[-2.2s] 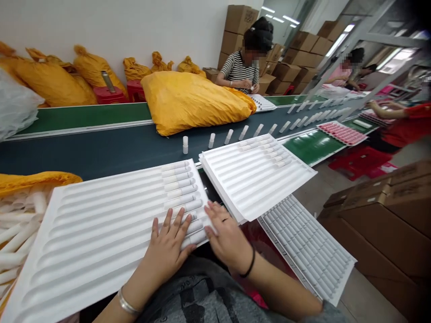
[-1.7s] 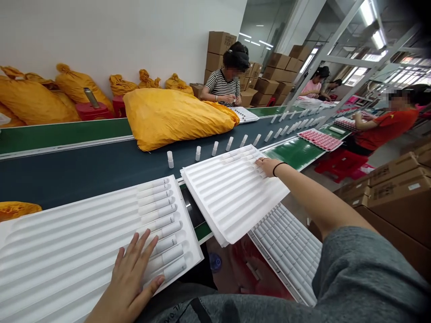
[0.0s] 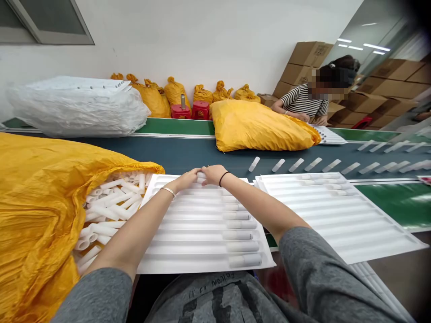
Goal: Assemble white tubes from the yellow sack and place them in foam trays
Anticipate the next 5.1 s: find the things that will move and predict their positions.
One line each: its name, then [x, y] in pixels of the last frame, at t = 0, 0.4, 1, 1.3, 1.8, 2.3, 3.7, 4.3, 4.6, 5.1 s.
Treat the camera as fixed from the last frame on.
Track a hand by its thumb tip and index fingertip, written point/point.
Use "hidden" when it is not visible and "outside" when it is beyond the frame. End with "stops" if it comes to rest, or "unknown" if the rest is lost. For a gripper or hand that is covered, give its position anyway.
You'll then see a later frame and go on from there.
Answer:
bunch of printed white tubes: [201, 177] [213, 180] stops
bunch of printed white tubes: hidden hidden [312, 178] [314, 180] [205, 200] [208, 200] stops
bunch of printed white tubes: hidden hidden hidden hidden hidden hidden [341, 185] [338, 187] [336, 188] [305, 186]
left hand: [199, 176]/[202, 169] [207, 183]/[212, 181] [212, 195]/[216, 181] [212, 190]/[217, 180] [202, 177]/[208, 172] [218, 205]/[220, 190] stops
right hand: [202, 184]/[203, 173] [211, 200]/[203, 194] [311, 178]/[310, 173] [320, 185]/[315, 179] [214, 200]/[208, 194] [295, 184]/[289, 176] [349, 194]/[333, 179] unknown

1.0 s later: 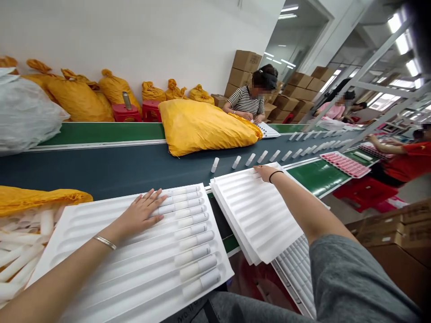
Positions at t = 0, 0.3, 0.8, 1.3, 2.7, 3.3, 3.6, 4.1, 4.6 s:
bunch of printed white tubes: [259, 171] [261, 173] [156, 221] [161, 219] stops
bunch of printed white tubes: hidden hidden hidden hidden [279, 174] [277, 176] [276, 177] [252, 183] [150, 243]
left hand: [161, 215]/[166, 196] [160, 210]/[166, 195] [142, 198]/[153, 188] [169, 227]/[171, 206] [167, 229]/[171, 206] [168, 229]/[171, 206] [167, 228]/[171, 206] [166, 226]/[170, 206] [116, 238]/[139, 225]
right hand: [257, 173]/[256, 168] [264, 178]/[260, 173] [161, 224]/[154, 217] [243, 184]/[238, 176] [285, 180]/[273, 169] unknown

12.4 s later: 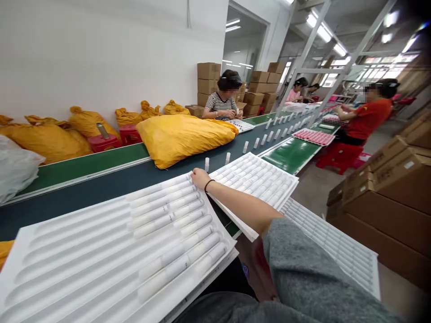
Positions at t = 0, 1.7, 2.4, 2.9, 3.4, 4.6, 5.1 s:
white grooved foam tray: [121, 251] [250, 186] [244, 190] stops
plain white tube sleeve: hidden hidden outside [105, 285] [73, 293] [158, 182] [152, 191]
printed white tube: hidden hidden [194, 272] [105, 278] [100, 276] [160, 187] [156, 194]
right hand: [188, 176]/[191, 174] [237, 149]/[241, 146] [227, 253]/[220, 253] [167, 256]/[155, 250] [146, 256]/[142, 252] [181, 181]/[190, 175] [199, 183]/[203, 183]

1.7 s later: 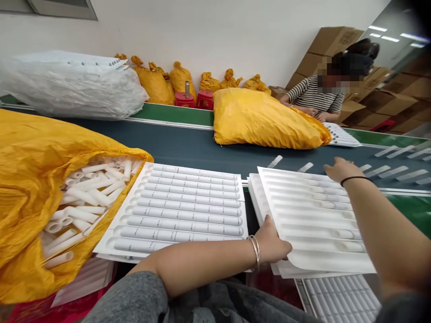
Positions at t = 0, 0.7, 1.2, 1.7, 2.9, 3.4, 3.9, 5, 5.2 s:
white grooved foam tray: [317, 218] [302, 217] stops
plain white tube sleeve: hidden [100, 195] [153, 215] [135, 206] [217, 153] [213, 160] stops
printed white tube: hidden [213, 257] [158, 218] [153, 207] [216, 158] [213, 164] stops
plain white tube sleeve: hidden hidden hidden hidden hidden [91, 184] [113, 193] [51, 202] [12, 200]
printed white tube: hidden hidden hidden hidden [217, 255] [217, 255] [219, 256] [141, 210] [127, 211]
left hand: [295, 257]/[274, 219] [104, 199]/[110, 193] [165, 225]/[177, 208] [158, 218]/[165, 204] unknown
right hand: [323, 163]/[333, 161] [243, 257]/[236, 251] [198, 224]/[192, 212] [182, 210]/[180, 203] [232, 162]/[242, 161] [250, 175]/[253, 176] [227, 260]/[217, 252] [171, 219]/[161, 207] [168, 222]/[158, 209]

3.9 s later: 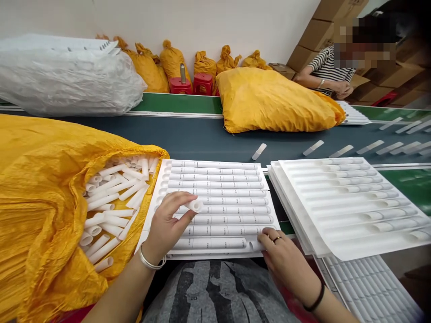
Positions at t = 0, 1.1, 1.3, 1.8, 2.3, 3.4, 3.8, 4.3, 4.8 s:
plain white tube sleeve: [195, 205] hidden hidden [238, 150] [257, 155] stops
printed white tube: [257, 245] [209, 218] [199, 222] [236, 154] [254, 159] stops
plain white tube sleeve: hidden hidden hidden [127, 192] [139, 192] [182, 234] [196, 166] [234, 152] [234, 152]
printed white tube: [234, 242] [234, 242] [234, 242] [234, 242] [234, 243] [209, 223] [207, 168] [223, 157] [223, 157]
plain white tube sleeve: hidden hidden hidden hidden hidden hidden hidden [124, 190] [175, 214]
printed white tube: hidden hidden hidden hidden hidden [215, 244] [215, 244] [215, 244] [220, 233]
left hand: [195, 211]/[196, 199] [201, 226]/[206, 202] [201, 229]/[201, 198] [132, 190]/[134, 186] [158, 196]/[159, 187] [202, 229]/[198, 218] [158, 204]/[155, 184] [134, 193]/[133, 186] [189, 217]/[193, 202]
right hand: [268, 248]/[256, 242] [220, 218]/[209, 207] [216, 221]/[206, 210] [236, 155]/[239, 152] [242, 238]/[240, 240] [222, 219]/[213, 209] [213, 171]/[214, 164] [231, 177]/[234, 179] [229, 239]/[225, 230]

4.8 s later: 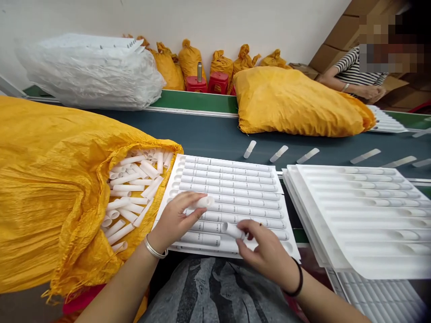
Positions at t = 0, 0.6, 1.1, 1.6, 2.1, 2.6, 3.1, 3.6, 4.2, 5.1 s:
plain white tube sleeve: [204, 202] hidden [226, 144] [233, 149] stops
printed white tube: [233, 231] [222, 213] [228, 150] [231, 153] stops
plain white tube sleeve: hidden hidden hidden [141, 176] [184, 200] [175, 208] [134, 207] [226, 145] [214, 149] [214, 149]
printed white tube: [209, 240] [209, 240] [209, 240] [209, 240] [218, 209] [206, 206] [176, 209] [223, 151] [210, 154] [210, 154]
plain white tube sleeve: hidden hidden hidden hidden hidden hidden hidden hidden [159, 199] [170, 211]
printed white tube: hidden hidden hidden hidden [191, 238] [191, 238] [191, 238] [191, 238] [193, 237] [193, 206]
left hand: [203, 211]/[207, 197] [209, 224]/[214, 200] [148, 189]/[150, 178] [147, 182]/[148, 176] [192, 208]/[195, 196] [199, 217]/[202, 191] [184, 222]/[186, 192] [111, 203]/[115, 197] [160, 202]/[158, 191] [175, 218]/[178, 205]
right hand: [240, 237]/[237, 228] [232, 216]/[221, 205] [225, 157]/[228, 153] [230, 188]/[232, 193] [225, 220]/[218, 204] [218, 212]/[209, 200] [187, 223]/[182, 209] [227, 151]/[231, 150] [193, 248]/[192, 242] [204, 209]/[192, 199]

